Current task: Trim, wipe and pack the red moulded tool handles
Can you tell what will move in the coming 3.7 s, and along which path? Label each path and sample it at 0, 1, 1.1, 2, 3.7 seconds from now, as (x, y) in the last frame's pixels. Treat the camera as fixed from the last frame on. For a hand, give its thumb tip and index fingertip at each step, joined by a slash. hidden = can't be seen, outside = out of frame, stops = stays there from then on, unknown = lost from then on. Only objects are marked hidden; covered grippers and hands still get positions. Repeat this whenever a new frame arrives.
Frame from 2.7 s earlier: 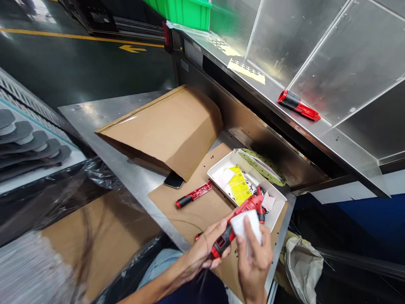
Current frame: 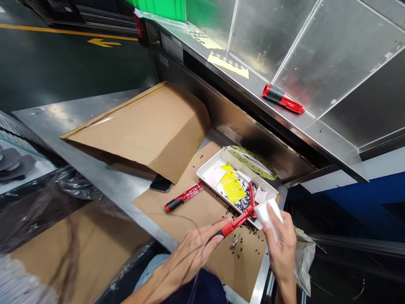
white wiping pad: (269, 215) (255, 210) (252, 209) (225, 231) hidden
right hand: (267, 221)/(268, 203) (250, 219)/(249, 203) (250, 217)/(249, 201) (236, 229)/(233, 212) unknown

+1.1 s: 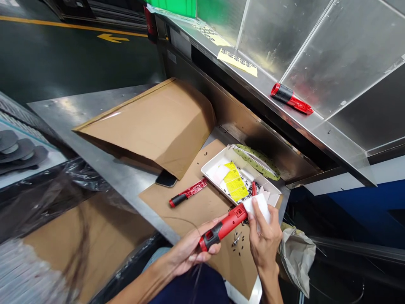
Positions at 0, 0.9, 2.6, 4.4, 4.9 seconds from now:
white wiping pad: (256, 209) (230, 228) hidden hidden hidden
left hand: (216, 219)/(227, 220) (222, 226)/(219, 239) unknown
right hand: (255, 216)/(254, 200) (240, 228)/(238, 210) unknown

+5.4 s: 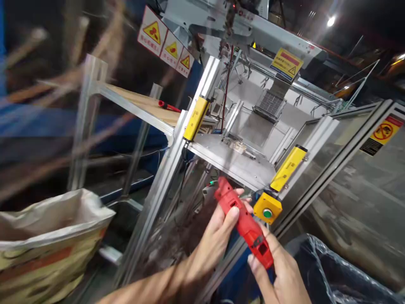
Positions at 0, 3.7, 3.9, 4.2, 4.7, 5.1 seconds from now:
plain red moulded handle: (243, 222) (225, 153) hidden hidden hidden hidden
red handle with black grip: (169, 106) outside outside hidden hidden hidden
left hand: (234, 207)/(242, 190) outside unknown
right hand: (250, 267)/(254, 226) outside outside unknown

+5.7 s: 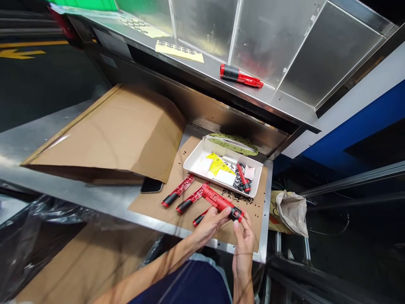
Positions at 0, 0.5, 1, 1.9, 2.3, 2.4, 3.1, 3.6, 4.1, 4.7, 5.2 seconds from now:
red handle with black grip: (222, 203) (227, 192) (229, 194) (221, 173) (223, 190) (224, 191) (233, 196) (234, 195) (235, 200) (236, 202) (236, 203)
small metal clippers: (238, 213) (238, 213) (238, 213) (238, 213) (248, 210) (255, 211) (238, 229) (238, 230) (243, 235) (240, 234) (243, 235)
left hand: (233, 211)/(233, 200) (234, 193)/(235, 192) (235, 197)/(240, 192) (227, 175)/(229, 175) (220, 186)/(228, 187) (221, 185)/(229, 186) (231, 190)/(240, 189) (232, 191)/(241, 190) (234, 191)/(245, 197) (234, 194)/(245, 201) (233, 194)/(246, 204)
right hand: (235, 222)/(233, 213) (238, 216)/(245, 212) (231, 212)/(232, 201) (243, 208)/(244, 210) (247, 206)/(251, 202) (252, 212)/(257, 205) (232, 229)/(241, 227) (234, 230)/(241, 231) (237, 240)/(247, 244) (236, 238)/(243, 241) unknown

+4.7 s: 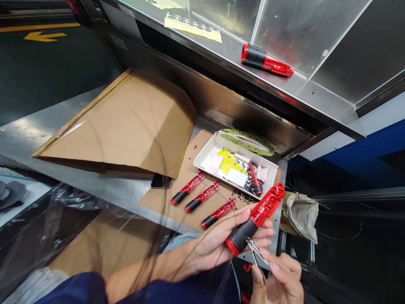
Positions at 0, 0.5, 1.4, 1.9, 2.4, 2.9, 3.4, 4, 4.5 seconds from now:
red handle with black grip: (256, 220) (256, 222) (256, 221) (257, 222) (254, 217) (210, 189) (202, 187) (186, 183) (211, 181)
white wiping pad: (237, 177) (237, 177) (237, 177) (237, 177) (237, 177) (237, 177) (237, 177) (236, 178) (261, 172)
small metal clippers: (257, 254) (261, 257) (269, 261) (259, 257) (293, 266) (249, 218) (244, 211) stops
left hand: (253, 210)/(267, 220) (252, 209)/(269, 225) (253, 210)/(270, 226) (253, 211)/(266, 218) (251, 208)/(264, 214) (205, 190)/(215, 182) (202, 187)/(213, 183) (182, 185)/(193, 177) (207, 183)/(213, 184)

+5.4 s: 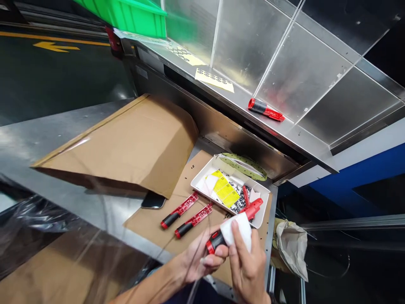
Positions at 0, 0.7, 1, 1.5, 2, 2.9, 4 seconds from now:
red handle with black grip: (234, 226) (235, 228) (237, 228) (238, 224) (235, 231) hidden (243, 233)
white wiping pad: (237, 231) (250, 219) (249, 221) (242, 223) (266, 208) (278, 211) (267, 232)
left hand: (234, 221)/(225, 244) (235, 218)/(233, 241) (233, 223)/(226, 243) (234, 223)/(225, 243) (234, 217)/(239, 239) unknown
right hand: (247, 233)/(245, 211) (248, 232)/(247, 212) (252, 229)/(251, 210) (252, 225)/(252, 205) (265, 216)/(266, 197) (271, 224)/(268, 207) (266, 239)/(259, 222)

